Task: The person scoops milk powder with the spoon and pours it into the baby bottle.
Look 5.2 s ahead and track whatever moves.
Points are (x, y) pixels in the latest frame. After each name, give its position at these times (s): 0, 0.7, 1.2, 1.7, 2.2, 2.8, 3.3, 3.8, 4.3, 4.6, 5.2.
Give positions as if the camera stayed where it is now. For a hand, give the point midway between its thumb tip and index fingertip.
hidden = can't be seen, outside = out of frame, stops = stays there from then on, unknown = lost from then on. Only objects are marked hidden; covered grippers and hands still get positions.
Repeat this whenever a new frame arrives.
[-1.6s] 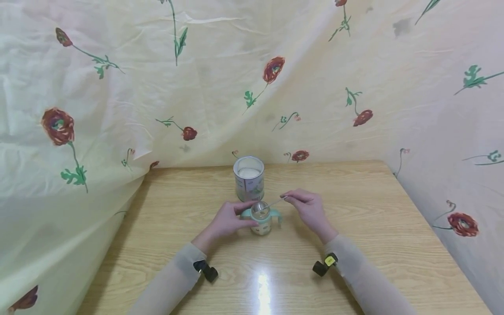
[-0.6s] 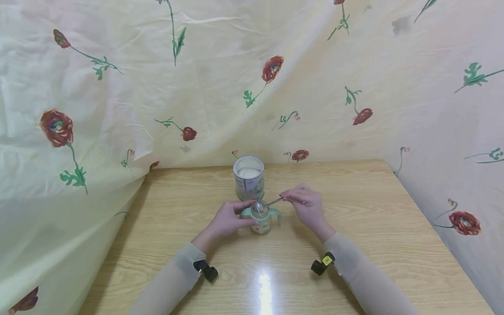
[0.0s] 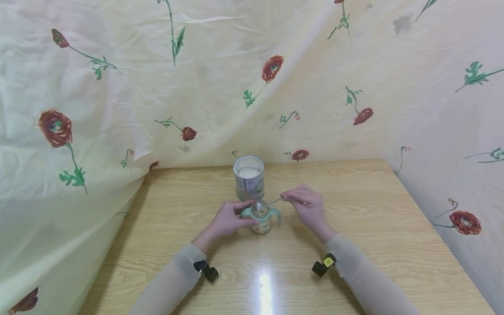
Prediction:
metal measuring spoon: (273, 202) (273, 203) (274, 202) (273, 202) (272, 202) (273, 201) (275, 192) (273, 174) (268, 165) (259, 164) (251, 169)
left hand: (265, 211) (265, 211) (265, 211) (265, 211) (265, 212) (266, 212) (263, 208) (247, 190) (244, 178) (247, 172) (250, 171)
right hand: (292, 197) (292, 199) (293, 198) (293, 197) (292, 194) (294, 193) (298, 187) (296, 171) (291, 162) (275, 160) (262, 166)

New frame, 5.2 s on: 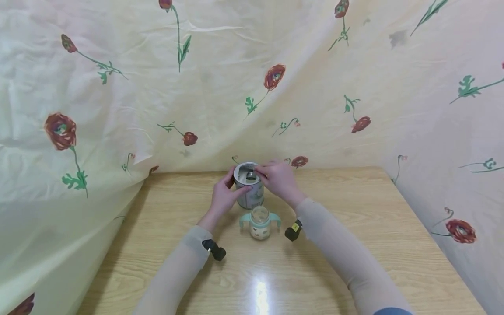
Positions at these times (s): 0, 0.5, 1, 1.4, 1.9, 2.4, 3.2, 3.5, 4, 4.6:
right hand: (262, 171) (261, 176) (256, 179) (258, 175) (273, 167) (278, 170) stops

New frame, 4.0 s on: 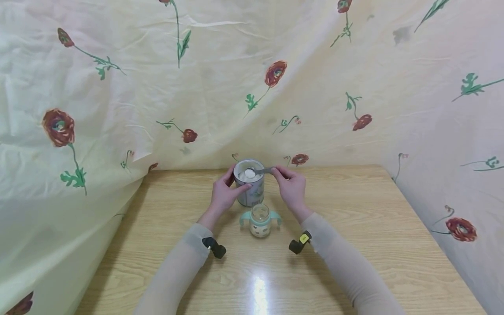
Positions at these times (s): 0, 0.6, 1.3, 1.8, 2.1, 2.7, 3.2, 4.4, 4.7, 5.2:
metal measuring spoon: (260, 171) (260, 172) (261, 172) (261, 172) (261, 172) (264, 174) (268, 181) (272, 202) (272, 205) (273, 208)
left hand: (251, 173) (251, 173) (250, 173) (249, 173) (249, 173) (247, 175) (243, 184) (262, 209) (264, 212) (268, 214)
right hand: (281, 168) (281, 167) (284, 168) (283, 169) (284, 169) (287, 172) (292, 180) (296, 197) (296, 198) (295, 202)

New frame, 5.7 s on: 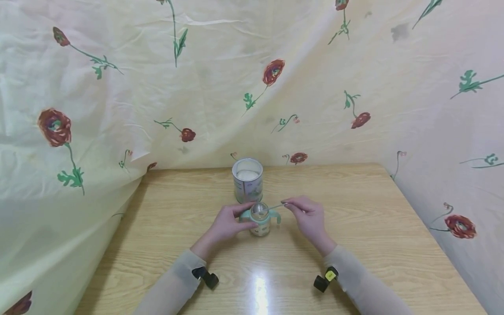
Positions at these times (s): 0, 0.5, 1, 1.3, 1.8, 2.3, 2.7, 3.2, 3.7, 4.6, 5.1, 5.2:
metal measuring spoon: (272, 207) (272, 209) (272, 209) (272, 208) (272, 209) (272, 210) (272, 208) (272, 207) (274, 200) (268, 171) (258, 167) (256, 168)
left hand: (265, 214) (265, 213) (265, 214) (265, 213) (264, 214) (265, 213) (264, 213) (264, 212) (253, 202) (239, 184) (244, 177) (245, 175)
right hand: (293, 204) (293, 206) (291, 206) (291, 205) (290, 206) (289, 208) (288, 206) (290, 203) (294, 192) (290, 164) (272, 162) (268, 164)

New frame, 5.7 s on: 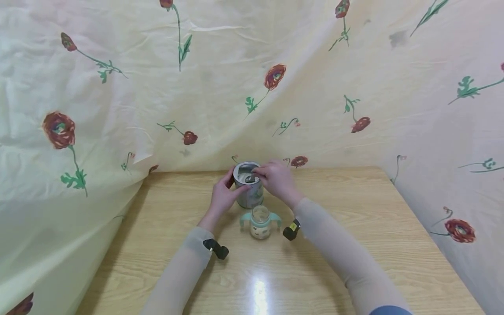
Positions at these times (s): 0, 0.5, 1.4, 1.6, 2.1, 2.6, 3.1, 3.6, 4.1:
metal measuring spoon: (251, 178) (250, 179) (250, 178) (250, 178) (253, 178) (256, 177) (260, 171) stops
right hand: (262, 173) (256, 178) (257, 177) (257, 177) (264, 171) (270, 170) (280, 166) stops

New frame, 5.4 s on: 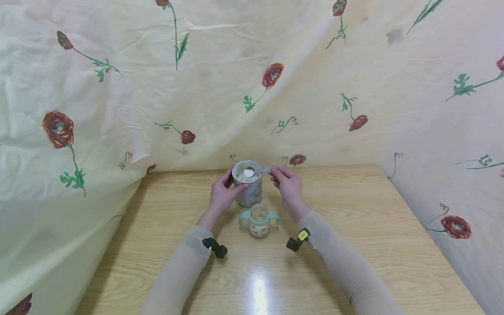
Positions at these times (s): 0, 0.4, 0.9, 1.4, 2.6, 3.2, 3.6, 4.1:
metal measuring spoon: (258, 171) (259, 171) (260, 170) (262, 172) (269, 198) (270, 202) (270, 206) (271, 209)
left hand: (248, 174) (249, 174) (248, 174) (242, 177) (257, 209) (262, 213) (263, 214) (265, 216)
right hand: (281, 167) (281, 168) (282, 167) (285, 170) (289, 192) (290, 196) (291, 199) (291, 205)

